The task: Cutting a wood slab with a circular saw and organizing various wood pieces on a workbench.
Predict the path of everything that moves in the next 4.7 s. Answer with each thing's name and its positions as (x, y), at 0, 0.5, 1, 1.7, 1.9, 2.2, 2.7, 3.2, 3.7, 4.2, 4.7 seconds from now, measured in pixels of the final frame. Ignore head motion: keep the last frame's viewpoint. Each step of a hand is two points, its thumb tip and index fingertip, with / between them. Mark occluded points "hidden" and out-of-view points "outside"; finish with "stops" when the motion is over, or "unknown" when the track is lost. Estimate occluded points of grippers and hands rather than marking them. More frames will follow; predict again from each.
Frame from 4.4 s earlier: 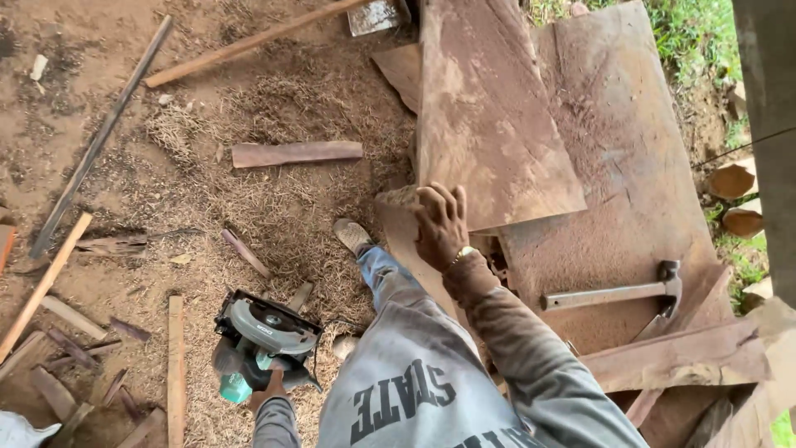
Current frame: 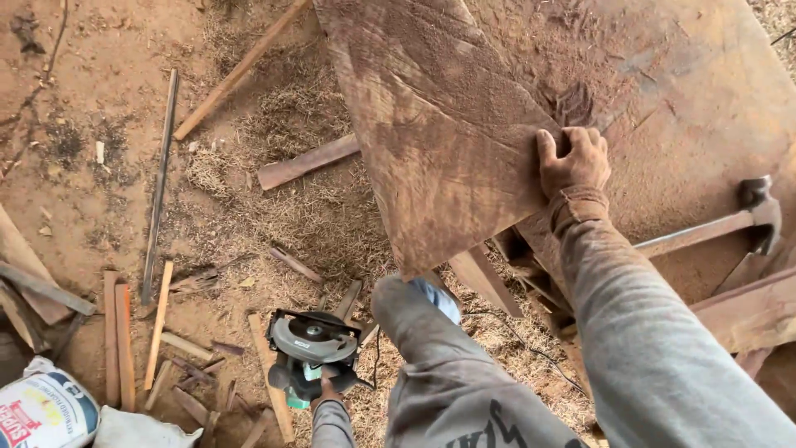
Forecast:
green and silver circular saw: hidden hidden (299, 360) (423, 363) (432, 370) (475, 337) (495, 297) (494, 288) (487, 280) (480, 277) (472, 266)
dark wood slab with bark edge: (435, 118) (435, 130) (420, 109) (415, 115) (412, 116) (414, 109) (433, 108) (428, 103) stops
right hand: (540, 134)/(565, 134) (536, 128)/(560, 128) (529, 122)/(552, 118) (508, 119)/(517, 103) (498, 124)/(509, 105) (499, 119)/(511, 107) (508, 122)/(523, 106) (499, 127)/(519, 107) (500, 126)/(519, 105) (500, 131)/(519, 109) (503, 135)/(522, 111)

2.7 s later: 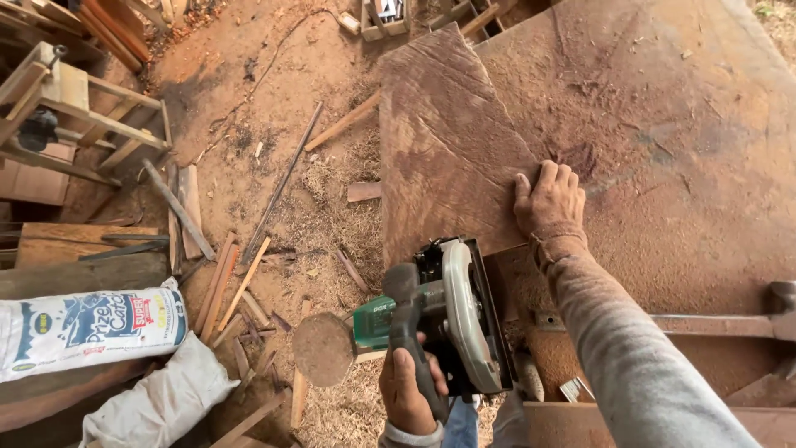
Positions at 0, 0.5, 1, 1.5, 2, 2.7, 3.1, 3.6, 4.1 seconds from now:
green and silver circular saw: (435, 324) (440, 317) (442, 310) (434, 304) (432, 292) (430, 276) (430, 265) (430, 247) (427, 246)
dark wood slab with bark edge: (448, 156) (445, 151) (449, 144) (446, 145) (445, 147) (457, 146) (461, 149) (472, 150) (492, 149)
left hand: (396, 348)/(422, 336) (394, 356)/(422, 347) (398, 355)/(424, 344) (397, 346)/(419, 335) (391, 335)/(415, 326) (389, 317)/(414, 308) (382, 305)/(406, 298) (375, 290)/(408, 277) (360, 282)/(397, 273)
right hand: (517, 177)/(543, 166) (509, 181)/(540, 166) (510, 180)/(541, 165) (509, 185)/(539, 169) (510, 189)/(541, 170) (516, 192)/(545, 173) (516, 196)/(547, 176) (521, 199)/(554, 178) (530, 199)/(560, 180)

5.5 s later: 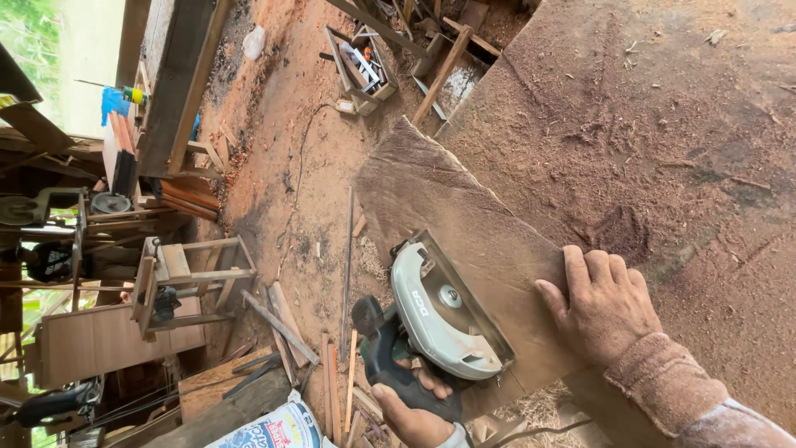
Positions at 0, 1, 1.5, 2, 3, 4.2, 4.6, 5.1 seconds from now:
green and silver circular saw: (433, 321) (419, 296) (414, 289) (405, 280) (399, 274) (388, 260) (385, 243) (391, 235)
dark wood slab with bark edge: (470, 249) (486, 261) (492, 265) (490, 266) (500, 278) (512, 288) (508, 269) (511, 274)
left hand: (369, 389)/(407, 356) (360, 354)/(395, 331) (355, 340)/(390, 318) (350, 327)/(385, 308) (352, 316)/(385, 299) (346, 297)/(379, 281) (336, 285)/(370, 267) (336, 275)/(371, 258)
right hand: (542, 291)/(571, 247) (552, 295)/(581, 253) (554, 296)/(579, 251) (554, 295)/(581, 253) (561, 303)/(591, 258) (574, 316)/(602, 269) (582, 321)/(613, 283) (588, 333)/(623, 297)

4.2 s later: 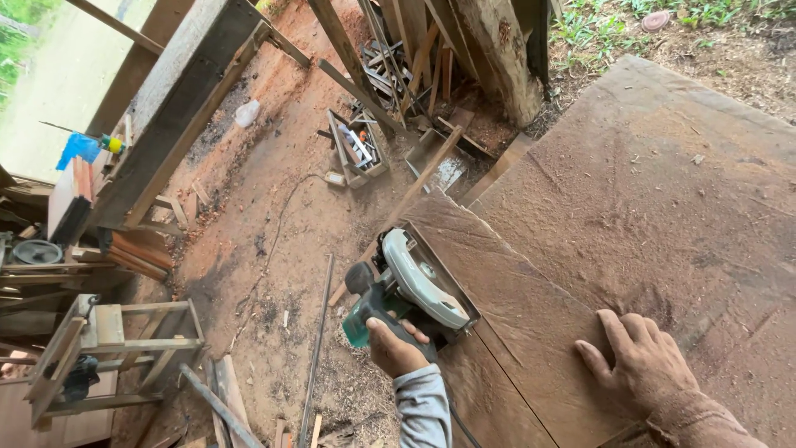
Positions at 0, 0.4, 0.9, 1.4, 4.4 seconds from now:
green and silver circular saw: (408, 289) (422, 274) (435, 269) (434, 260) outside
dark wood slab with bark edge: (522, 324) (519, 304) (523, 307) (529, 308) (581, 276)
left hand: (366, 320)/(394, 312) (361, 303)/(390, 295) (361, 294)/(389, 288) (360, 283)/(387, 280) outside
right hand: (582, 347)/(601, 306) (590, 352)/(614, 315) (597, 361)/(624, 326) (601, 369)/(628, 333) (595, 262)/(610, 260)

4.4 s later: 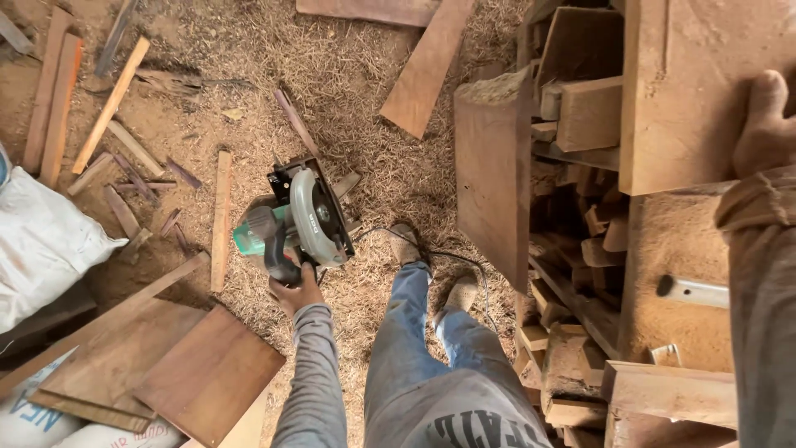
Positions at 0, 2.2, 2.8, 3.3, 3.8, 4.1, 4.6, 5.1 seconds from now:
green and silver circular saw: (298, 221) outside stops
dark wood slab with bark edge: (709, 81) hidden outside outside outside outside outside outside
tapered light brown wood piece: (429, 60) (418, 128) (474, 370) (479, 367) (503, 398) (529, 432) outside outside
left hand: (307, 266)/(274, 274) (431, 225)/(414, 217) (451, 402)/(434, 384) (451, 408)/(443, 381) unknown

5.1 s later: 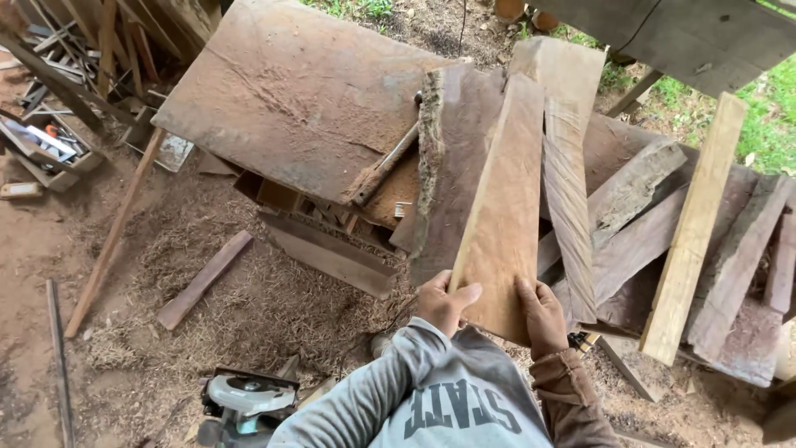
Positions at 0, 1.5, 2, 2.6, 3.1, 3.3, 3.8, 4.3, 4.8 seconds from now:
dark wood slab with bark edge: (450, 168) (432, 163) (428, 154) (424, 142) (440, 152) (448, 155) (463, 166) (465, 167) (466, 160)
tapered light brown wood piece: (504, 212) (511, 179) (491, 163) (506, 157) (503, 166) (498, 154) (502, 168) (510, 166) (506, 157)
left hand: (477, 286)/(472, 285) (390, 250)/(389, 256) (375, 237)/(383, 243) (380, 204)/(371, 218) (385, 196)/(386, 223) (387, 208)/(392, 230) (392, 216)/(395, 231) stops
right hand: (523, 280)/(515, 278) (496, 281)/(519, 261) (454, 266)/(493, 222) (496, 246)/(516, 224) (478, 252)/(515, 217) (467, 252)/(506, 206) (466, 257)/(499, 207) (467, 257)/(499, 206) (459, 265)/(496, 205)

